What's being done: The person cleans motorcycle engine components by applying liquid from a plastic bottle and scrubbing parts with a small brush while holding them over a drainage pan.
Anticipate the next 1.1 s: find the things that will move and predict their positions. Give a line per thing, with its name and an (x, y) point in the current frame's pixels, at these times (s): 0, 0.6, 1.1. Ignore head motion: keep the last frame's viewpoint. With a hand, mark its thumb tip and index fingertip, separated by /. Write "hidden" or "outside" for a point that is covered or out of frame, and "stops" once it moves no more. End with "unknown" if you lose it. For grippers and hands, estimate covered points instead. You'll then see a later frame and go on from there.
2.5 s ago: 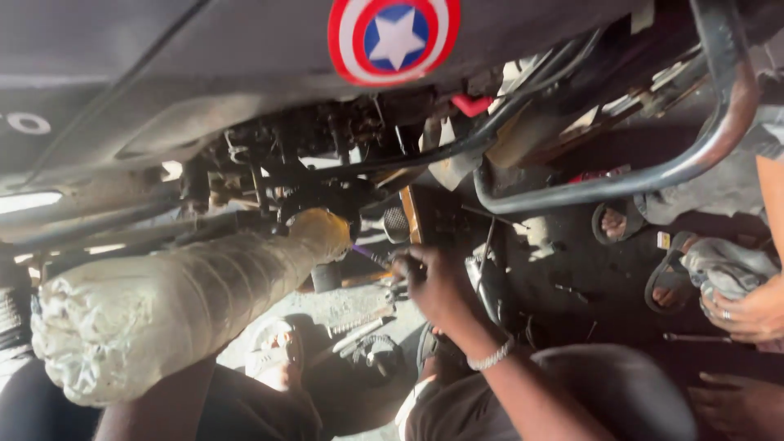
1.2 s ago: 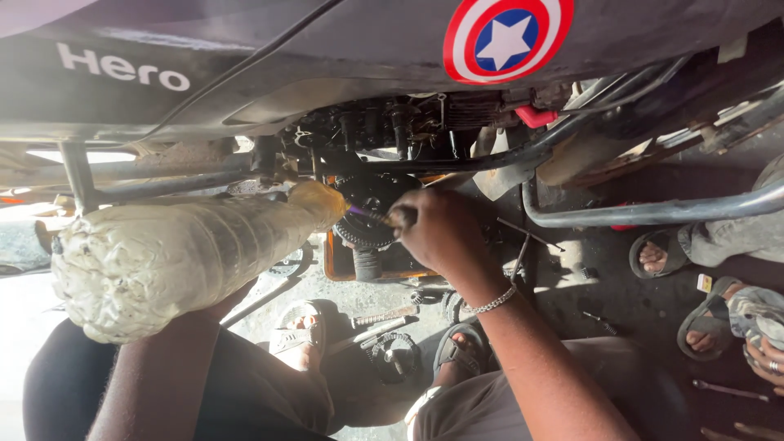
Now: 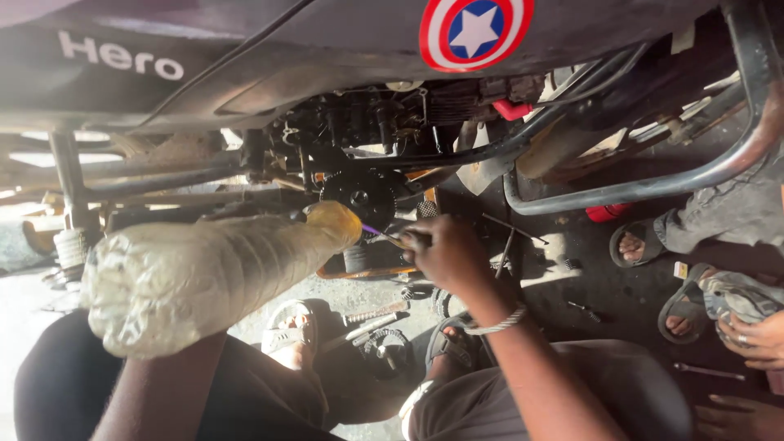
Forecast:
clear plastic bottle with amber liquid: (220, 272) (232, 271) (214, 252)
yellow and purple toothbrush: (390, 239) (402, 215) (387, 207)
right hand: (411, 239)/(408, 240) (420, 220)/(420, 222) (396, 211)/(397, 202)

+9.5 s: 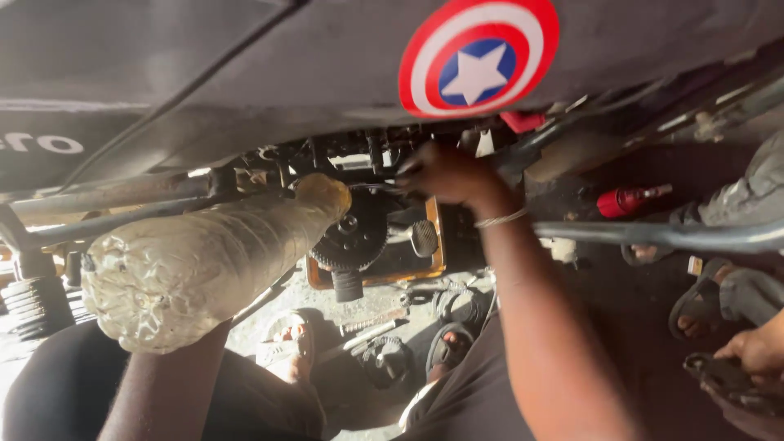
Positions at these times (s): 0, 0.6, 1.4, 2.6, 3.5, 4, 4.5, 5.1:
clear plastic bottle with amber liquid: hidden (211, 259) (207, 273) (240, 253) (251, 269) (265, 260) (267, 257) (255, 270)
yellow and purple toothbrush: (390, 176) (356, 186) hidden hidden (396, 279) (395, 277) (390, 272) (440, 259)
right hand: (398, 182)/(411, 188) (354, 190)/(379, 196) (310, 218)/(329, 212) (335, 273)/(344, 273) (393, 292)/(394, 283) (376, 287)/(378, 280) (384, 282)/(389, 272) (449, 273)/(451, 266)

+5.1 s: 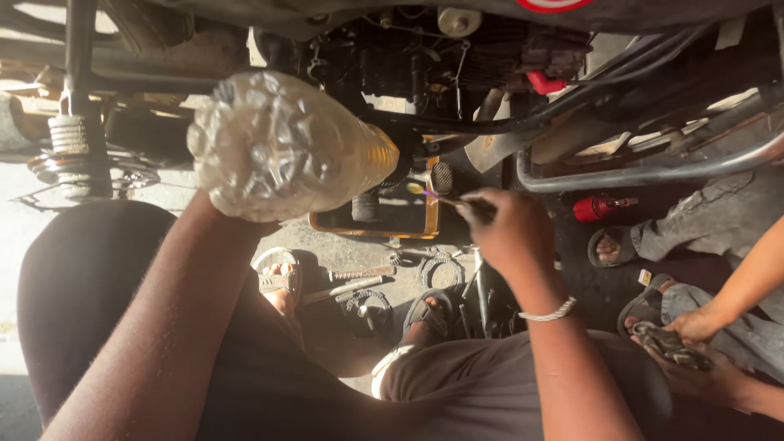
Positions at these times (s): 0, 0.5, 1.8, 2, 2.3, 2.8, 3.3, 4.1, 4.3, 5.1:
clear plastic bottle with amber liquid: (288, 148) (385, 214) (699, 172) (707, 190) (722, 192) (718, 189) (698, 202) (708, 194) (709, 193) (706, 208)
yellow and purple toothbrush: (447, 200) hidden (430, 263) stops
round black clutch gear assembly: (402, 153) hidden (381, 157) (386, 155) (386, 149) (374, 146) (375, 149) (371, 148) stops
left hand: (314, 123)/(335, 121) (370, 148)/(386, 144) (389, 173)/(366, 167) (407, 182)/(380, 163) (392, 167)/(386, 132) (372, 164)/(371, 141) (373, 165)/(369, 140) (362, 169)/(374, 126) (360, 172)/(368, 133) (389, 164)/(357, 145)
right hand: (458, 208)/(460, 203) (436, 234)/(430, 230) (603, 154)/(644, 130) (648, 183)/(678, 154) (712, 205)/(757, 169) (704, 184)/(746, 160) (706, 188)/(730, 160) (727, 200)/(724, 172) (721, 211)/(726, 180) outside

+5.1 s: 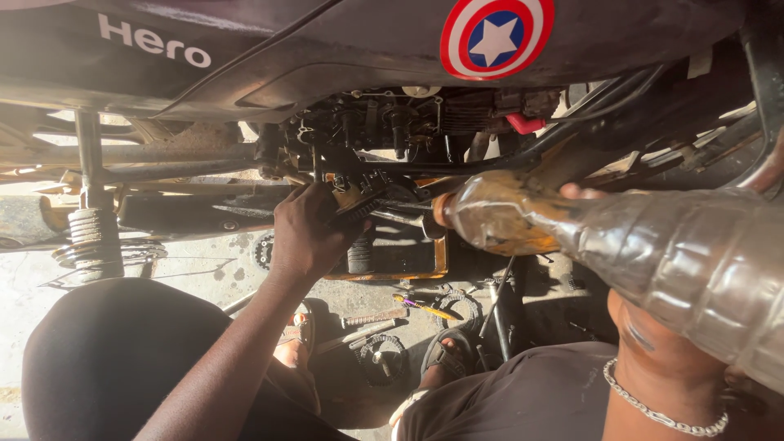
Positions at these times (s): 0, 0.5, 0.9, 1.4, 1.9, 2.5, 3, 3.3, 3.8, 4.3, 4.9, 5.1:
clear plastic bottle with amber liquid: (625, 247) (633, 242) (631, 237) (643, 228) (658, 222) (651, 236) (641, 244) (631, 256) (629, 252) (625, 262) (627, 266) (630, 268)
round black clutch gear assembly: (358, 200) (339, 197) (334, 202) (351, 206) (361, 202) (367, 211) (366, 210) (368, 201) (366, 203) (366, 205) (366, 207) (354, 208)
left hand: (366, 222)/(335, 210) (351, 207)/(328, 185) (339, 214)/(319, 186) (338, 207)/(339, 181) (344, 208)/(342, 172) (354, 217)/(350, 177) (362, 223)/(350, 176) (368, 231)/(351, 194) (365, 238)/(352, 203) (364, 237)/(347, 208) (337, 241)/(325, 177) (331, 242)/(336, 176)
right hand: (693, 259)/(691, 183) (667, 274)/(682, 209) (644, 247)/(656, 215) (645, 225)/(670, 200) (661, 246)/(684, 228) (667, 240)/(689, 227) (672, 271)/(705, 237) (748, 261)/(740, 217) (740, 285)/(688, 229) (730, 292)/(688, 221) (730, 292)/(696, 212) (734, 295)/(699, 209)

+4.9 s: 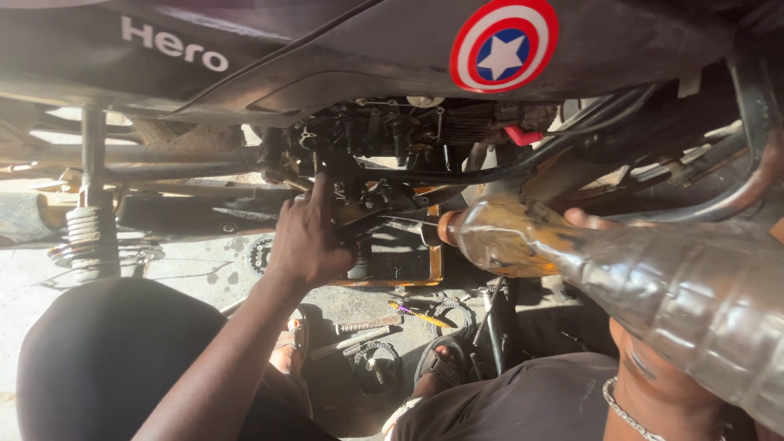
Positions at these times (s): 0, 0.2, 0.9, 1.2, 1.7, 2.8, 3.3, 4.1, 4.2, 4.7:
round black clutch gear assembly: (371, 211) (359, 211) (354, 216) (352, 218) (347, 224) (348, 227) (351, 226) (359, 224) (358, 224) (354, 229)
left hand: (341, 244)/(331, 180) (335, 244)/(343, 179) (366, 229)/(351, 190) (360, 226)/(345, 191) (344, 189)/(339, 183) (323, 175)/(330, 186) (335, 178)/(331, 193) (368, 199)/(347, 214) (370, 202)/(352, 216) (346, 203)/(344, 209)
right hand: (731, 302)/(699, 223) (735, 305)/(701, 221) (755, 311)/(719, 215) (752, 322)/(732, 219) (757, 288)/(695, 220) unknown

